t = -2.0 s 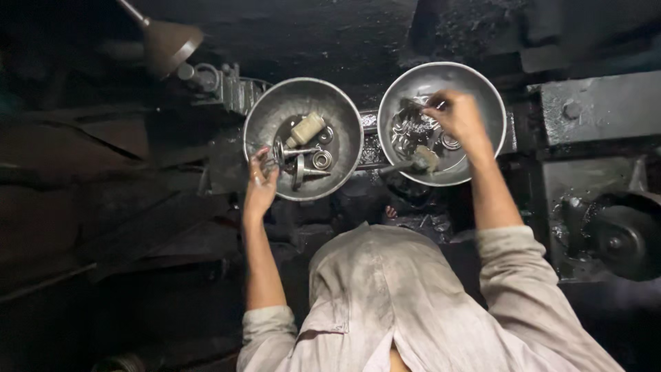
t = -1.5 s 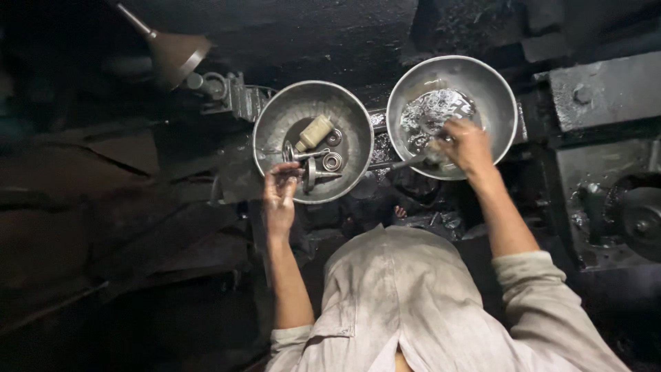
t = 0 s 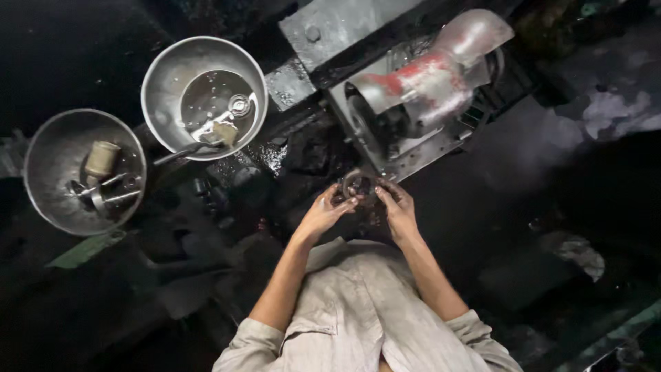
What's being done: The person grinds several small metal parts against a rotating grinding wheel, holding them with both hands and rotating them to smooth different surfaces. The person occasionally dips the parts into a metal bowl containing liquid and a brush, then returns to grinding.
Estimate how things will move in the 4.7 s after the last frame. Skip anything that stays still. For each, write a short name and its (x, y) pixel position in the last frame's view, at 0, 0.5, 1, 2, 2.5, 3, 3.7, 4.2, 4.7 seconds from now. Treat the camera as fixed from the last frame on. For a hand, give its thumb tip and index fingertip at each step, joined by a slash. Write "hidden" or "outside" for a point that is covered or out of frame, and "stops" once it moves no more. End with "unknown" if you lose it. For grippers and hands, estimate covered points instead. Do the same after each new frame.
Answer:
large metal ring: (356, 187) (391, 171) (397, 171) (408, 169) (392, 171) (392, 166) (411, 171) (390, 172) (391, 170)
left hand: (354, 200)/(351, 187) (377, 174)/(384, 172) (380, 170)/(390, 167) (391, 169)/(399, 167) (379, 175)/(387, 171) (378, 169)/(387, 169) (391, 178)/(395, 172) (380, 175)/(384, 169) (383, 171)/(387, 166)
right hand: (378, 189)/(376, 180) (400, 178)/(403, 161) (400, 173)/(404, 159) (411, 176)/(418, 162) (396, 176)/(400, 161) (397, 168)/(401, 158) (413, 174)/(411, 170) (397, 169)/(400, 167) (397, 167)/(402, 162)

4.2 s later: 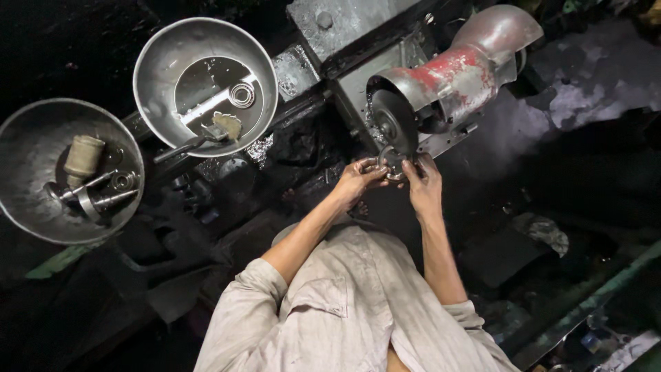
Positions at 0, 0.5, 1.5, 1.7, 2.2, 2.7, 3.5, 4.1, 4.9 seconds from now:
large metal ring: (395, 164) (396, 163) (389, 175) (395, 171) (392, 163) (394, 163) (387, 158) (366, 159) (364, 152)
left hand: (386, 168)/(388, 162) (388, 164)/(391, 159) (383, 184)/(383, 179) (387, 176)/(391, 168) (386, 167)/(387, 159) (390, 168)/(392, 158) (382, 163)/(383, 155) (356, 172)/(358, 156) (355, 164)/(357, 147)
right hand: (404, 162)/(407, 159) (405, 159)/(409, 155) (400, 172)/(398, 167) (408, 172)/(408, 159) (403, 163)/(408, 147) (407, 164)/(411, 149) (396, 158)/(400, 146) (380, 169)/(386, 154) (376, 158)/(380, 146)

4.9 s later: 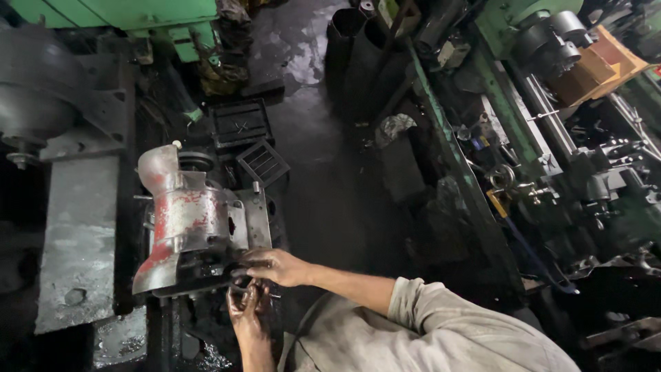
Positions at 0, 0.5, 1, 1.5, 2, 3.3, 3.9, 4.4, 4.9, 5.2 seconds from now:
large metal ring: (244, 279) (246, 280) (247, 284) (249, 279) (244, 276) (280, 260) (260, 263) (255, 263) (257, 257) (250, 271)
left hand: (253, 291)/(239, 281) (253, 290)/(239, 279) (253, 295)/(238, 286) (253, 277)/(245, 270) (253, 286)/(241, 277) (279, 271)/(279, 263) (257, 272)/(256, 263) (252, 269)/(251, 262) (251, 264)/(251, 256) (251, 280)/(249, 272)
right hand: (251, 275)/(244, 264) (253, 274)/(244, 263) (251, 278)/(245, 268) (254, 267)/(246, 251) (250, 273)/(241, 259) (287, 264)/(274, 250) (259, 256)/(247, 243) (257, 257)/(242, 244) (257, 254)/(243, 239) (252, 267)/(241, 262)

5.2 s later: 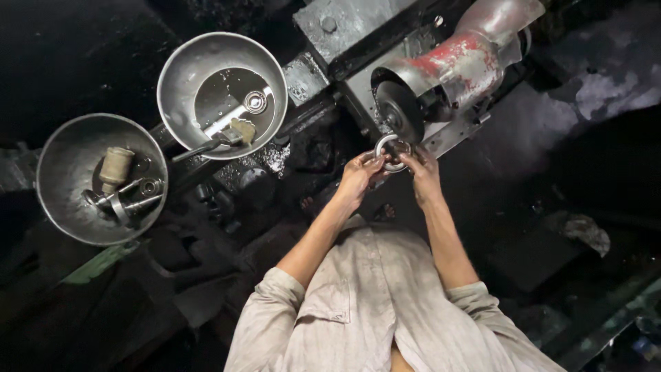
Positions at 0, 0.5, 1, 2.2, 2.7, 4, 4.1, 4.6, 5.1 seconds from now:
large metal ring: (391, 153) (412, 158) (408, 156) (405, 158) (406, 169) (410, 160) (417, 157) stops
left hand: (383, 157)/(386, 153) (405, 157)/(410, 150) (400, 155)/(405, 147) (396, 157)/(403, 153) (399, 176)/(402, 163) (404, 167)/(406, 150) (408, 163)/(410, 148) stops
right hand: (400, 153)/(398, 141) (428, 160)/(427, 145) (421, 155)/(420, 142) (416, 159)/(413, 151) (423, 169)/(419, 157) (423, 158)/(423, 148) (432, 156)/(433, 143) stops

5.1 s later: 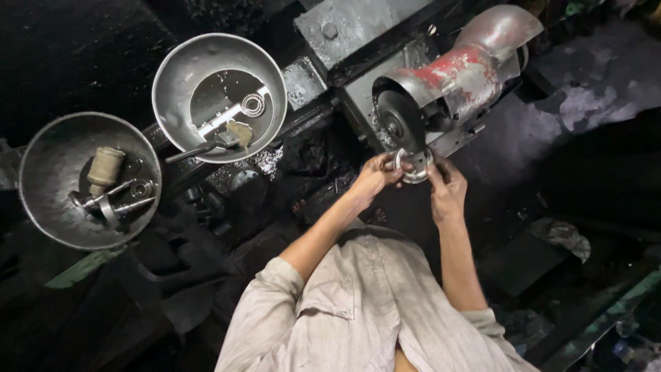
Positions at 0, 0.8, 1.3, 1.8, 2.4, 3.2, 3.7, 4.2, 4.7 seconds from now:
large metal ring: (413, 165) (417, 163) (411, 158) (422, 181) (404, 163) (401, 164) (412, 172) (396, 161) (236, 120)
left hand: (401, 170)/(406, 153) (409, 170)/(411, 156) (406, 161)/(407, 149) (406, 195)/(413, 175) (400, 176)/(397, 161) (394, 162)/(397, 154) (401, 170)/(406, 160) (386, 160)/(389, 150) (249, 118)/(242, 109)
right hand: (429, 165)/(429, 153) (429, 165)/(431, 152) (426, 154)/(429, 142) (438, 172)/(434, 164) (418, 160)/(418, 148) (412, 161)/(414, 150) (424, 170)/(424, 157) (403, 161)/(405, 152) (380, 179)/(373, 174)

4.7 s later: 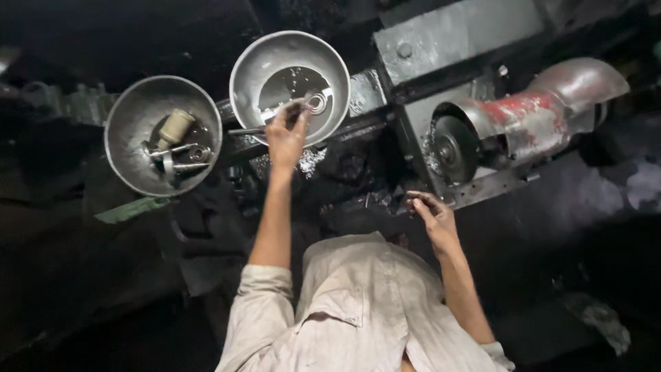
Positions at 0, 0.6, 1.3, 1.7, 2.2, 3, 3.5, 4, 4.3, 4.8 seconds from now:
large metal ring: (296, 112) (290, 106) (282, 100) stops
small round ball bearing: (315, 103) (315, 104) (246, 35) (282, 91) (217, 30) (413, 194) (424, 192) (427, 187) (428, 188) (416, 184)
left hand: (308, 113)/(304, 104) (325, 116)/(317, 105) (252, 27)/(255, 23) (285, 79)/(283, 76) (217, 35)/(204, 14) (401, 190)/(410, 196) (417, 187)/(424, 196) (418, 182)/(426, 192) (420, 182)/(429, 192) (408, 181)/(415, 189)
right hand: (415, 202)/(410, 195) (404, 206)/(398, 201) (407, 211)/(401, 206) (402, 208)/(394, 204) (400, 212)/(393, 209) (424, 206)/(419, 184) (441, 195)/(436, 188) (441, 195)/(434, 187) (443, 195)/(437, 187) (430, 194)/(425, 186)

